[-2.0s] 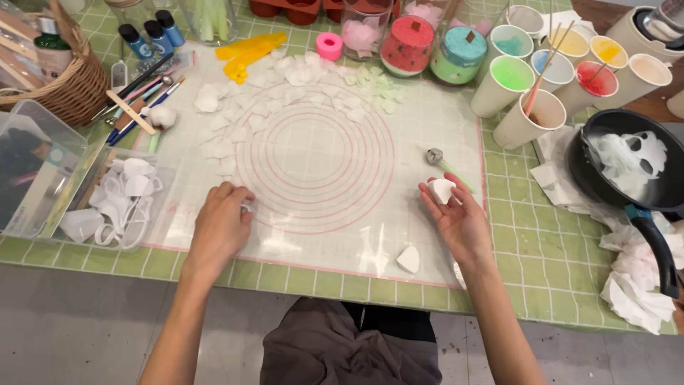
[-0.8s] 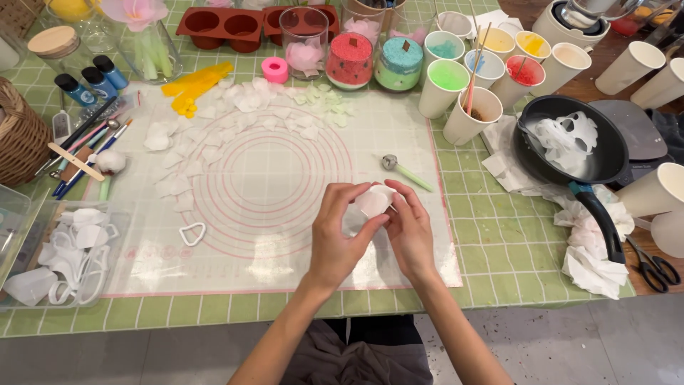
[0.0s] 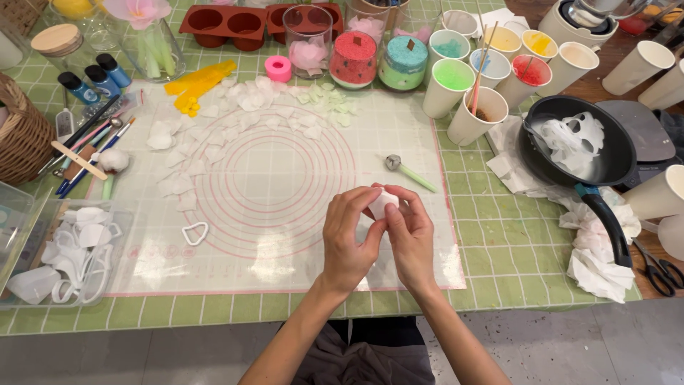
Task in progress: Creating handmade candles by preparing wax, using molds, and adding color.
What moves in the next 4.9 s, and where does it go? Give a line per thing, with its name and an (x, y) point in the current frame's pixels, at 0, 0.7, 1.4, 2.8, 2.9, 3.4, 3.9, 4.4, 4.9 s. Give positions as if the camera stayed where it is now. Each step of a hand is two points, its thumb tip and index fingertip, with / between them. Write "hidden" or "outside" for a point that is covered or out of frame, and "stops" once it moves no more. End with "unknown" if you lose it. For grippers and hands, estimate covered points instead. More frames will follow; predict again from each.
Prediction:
white petal mold half (concave): (386, 207) (390, 226) (400, 228) (462, 258) (470, 239) (507, 126) (575, 44) (499, 40) (500, 50)
white petal mold half (convex): (382, 201) (392, 214) (401, 217) (460, 241) (468, 224) (498, 127) (552, 62) (470, 67) (470, 82)
left hand: (385, 220)/(377, 190) (388, 231)/(380, 203) (390, 229)/(396, 212) (479, 270)/(467, 245) (489, 258)/(480, 228) (519, 126)/(514, 115) (594, 38)/(582, 32) (504, 37)/(486, 34) (505, 47)/(488, 40)
right hand: (389, 207)/(385, 191) (391, 232)/(393, 193) (405, 231)/(410, 214) (479, 268)/(460, 234) (486, 246)/(469, 216) (525, 132)/(507, 117) (593, 47)/(562, 45) (628, 3)/outside (610, 9)/(612, 8)

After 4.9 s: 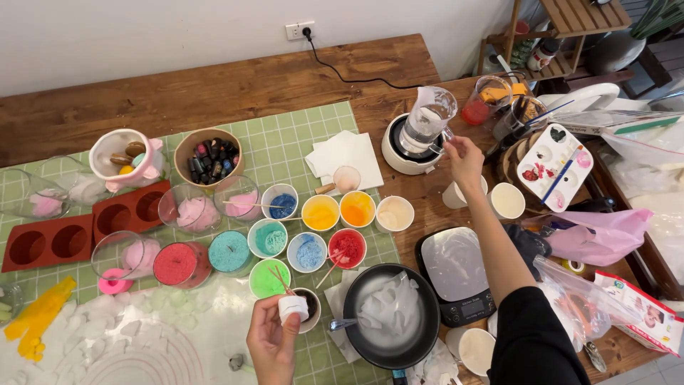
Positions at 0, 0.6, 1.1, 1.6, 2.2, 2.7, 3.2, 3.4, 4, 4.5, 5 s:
white petal mold half (concave): (293, 313) (293, 315) (295, 315) (296, 312) (301, 311) (317, 351) (305, 371) (312, 367) (302, 339) (309, 328) (307, 330)
white petal mold half (convex): (293, 304) (291, 305) (294, 306) (295, 302) (301, 301) (319, 341) (307, 359) (314, 357) (303, 328) (309, 318) (307, 320)
glass beaker with handle: (427, 120) (426, 121) (379, 106) (335, 134) (319, 155) stops
black frying pan with white wax: (391, 315) (391, 315) (391, 315) (391, 315) (391, 315) (382, 302) (389, 300) (413, 252) (420, 131) (413, 137) (417, 141)
metal spoon: (348, 323) (348, 323) (348, 323) (348, 323) (348, 323) (348, 323) (344, 328) (363, 275) (380, 139) (377, 148) (372, 145)
left hand: (296, 312)/(286, 297) (298, 314)/(286, 300) (299, 314)/(289, 301) (300, 311)/(290, 298) (303, 313)/(296, 296) (319, 357)/(312, 332) (308, 376)/(302, 348) (314, 373)/(307, 345) (305, 338)/(295, 322) (312, 327)/(302, 311) (311, 330)/(300, 314)
right hand: (444, 143)/(448, 137) (445, 139)/(450, 140) (409, 125)/(410, 125) (364, 145)/(366, 145) (394, 192)/(396, 179) outside outside (447, 349)/(456, 373) (431, 185)/(438, 202) (434, 194)/(443, 209) (379, 169)/(367, 170)

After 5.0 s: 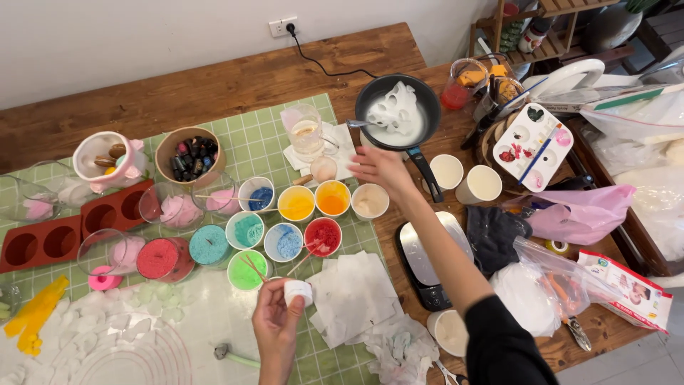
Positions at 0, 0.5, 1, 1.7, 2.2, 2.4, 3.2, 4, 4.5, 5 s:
white petal mold half (concave): (298, 296) (284, 298) (284, 295) (280, 321) outside outside outside outside outside outside
white petal mold half (convex): (298, 287) (284, 289) (284, 286) (279, 311) outside outside outside outside outside outside
metal spoon: (360, 124) (363, 128) (369, 130) (348, 156) (348, 156) hidden hidden hidden hidden hidden
left hand: (301, 295)/(292, 282) (288, 297)/(279, 283) (287, 294)/(279, 281) (280, 325)/(274, 301) outside outside outside outside outside outside
right hand: (367, 147)/(357, 149) (370, 123)/(348, 124) (367, 128)/(353, 129) (276, 354)/(265, 283) outside outside outside outside outside outside

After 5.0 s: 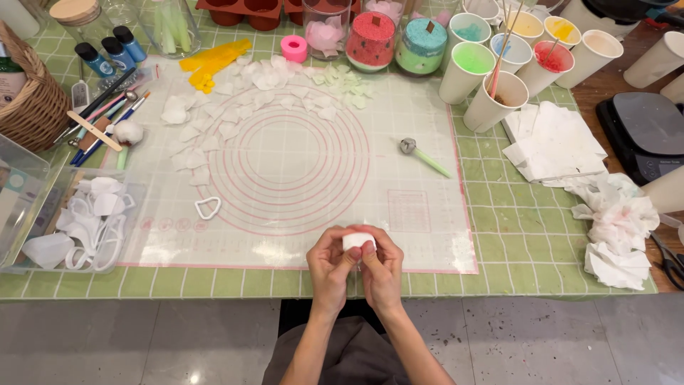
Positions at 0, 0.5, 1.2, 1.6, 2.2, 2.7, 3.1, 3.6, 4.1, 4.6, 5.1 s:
white petal mold half (concave): (358, 245) (357, 232) (363, 245) (357, 238) (359, 249) (357, 248) (356, 247) (379, 292) (382, 278) (365, 254) (383, 238)
white petal mold half (convex): (358, 237) (358, 223) (361, 237) (358, 230) (359, 244) (358, 242) (356, 243) (380, 288) (376, 275) (360, 249) (331, 232)
left hand: (360, 245)/(355, 236) (357, 237)/(350, 216) (366, 246)/(351, 240) (353, 242)/(352, 219) (357, 248)/(350, 242) (356, 248)/(347, 245) (355, 248)/(348, 240) (377, 287)/(378, 272) (361, 266)/(379, 245) (358, 244)/(361, 232) (325, 224)/(324, 217)
right hand: (367, 241)/(357, 230) (369, 237)/(367, 203) (378, 238)/(358, 229) (367, 241)/(358, 219) (365, 249)/(359, 236) (363, 246)/(359, 236) (361, 247)/(357, 236) (384, 301)/(379, 259) (371, 293)/(384, 245) (359, 262)/(370, 222) (378, 251)/(382, 224)

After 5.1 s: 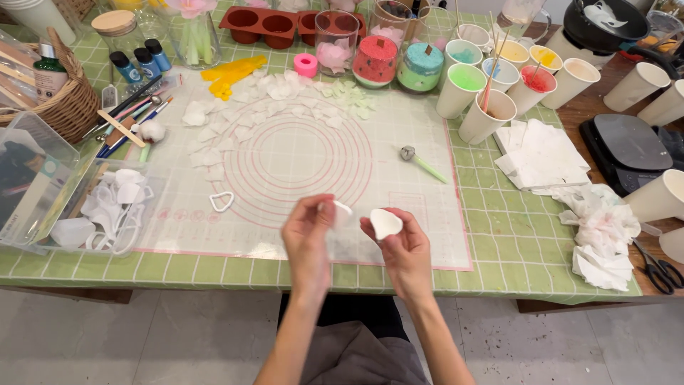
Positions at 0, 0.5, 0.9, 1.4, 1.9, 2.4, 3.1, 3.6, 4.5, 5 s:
white petal mold half (concave): (385, 222) (398, 236) (393, 250) (386, 248) hidden hidden hidden hidden hidden (393, 231)
white petal mold half (convex): (340, 210) (306, 212) (307, 219) stops
thin white wax petal: (386, 221) (399, 236) (396, 242) (366, 221) (367, 233) (376, 238) (374, 236) (379, 232) (363, 222) (262, 144)
left hand: (333, 204)/(333, 200) (319, 212)/(312, 203) (389, 244)/(391, 230) (360, 223)/(356, 202) (362, 230)/(358, 200) (373, 236)/(370, 237) (372, 231)/(363, 236) (377, 234)/(368, 233) (355, 222)/(351, 222) (263, 138)/(254, 141)
right hand: (380, 233)/(384, 211) (422, 243)/(390, 217) (411, 245)/(385, 236) (403, 241)/(383, 233) (375, 246)/(381, 234) (378, 245)/(390, 231) (378, 242)/(383, 234) (383, 241)/(385, 234) (374, 249)/(379, 229) (407, 220)/(390, 209)

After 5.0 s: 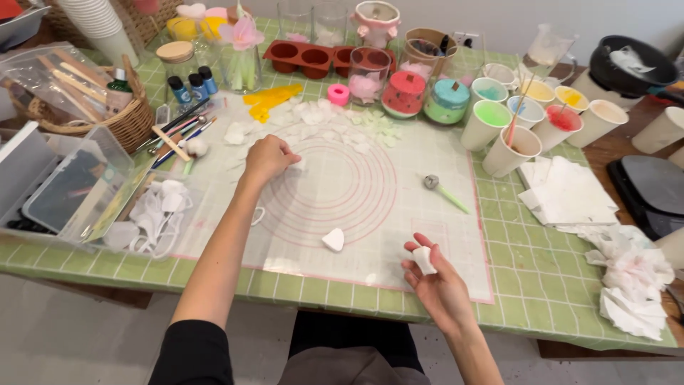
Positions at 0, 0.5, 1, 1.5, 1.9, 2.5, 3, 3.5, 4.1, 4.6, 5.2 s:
white petal mold half (concave): (424, 259) (416, 241) (330, 203) (325, 200) stops
green flower stem with gray bud: (440, 190) (440, 190) (443, 185) (469, 177) (453, 188) (443, 181) (437, 168) (436, 162) (427, 170) (433, 173) (433, 173)
small translucent wax petal: hidden hidden hidden hidden hidden hidden hidden (363, 129) (408, 149) (434, 163) (431, 163)
left hand: (299, 160)/(290, 162) (358, 187)/(356, 187) (332, 198)/(324, 194) (325, 189)/(319, 173) (428, 217)/(424, 165) (431, 201)/(447, 153) (367, 141)/(373, 135) (363, 133)/(363, 126) (407, 147)/(409, 141) (425, 169)/(443, 145) (420, 167)/(434, 149)
right hand: (436, 249)/(418, 237) (416, 234)/(410, 218) (439, 195)/(451, 175) (458, 182)/(456, 170) (438, 189)/(439, 179) (430, 186)/(432, 170) (421, 181)/(426, 171) (420, 182)/(433, 158) (416, 188)/(432, 163) (420, 187)/(437, 167) (421, 187)/(438, 168)

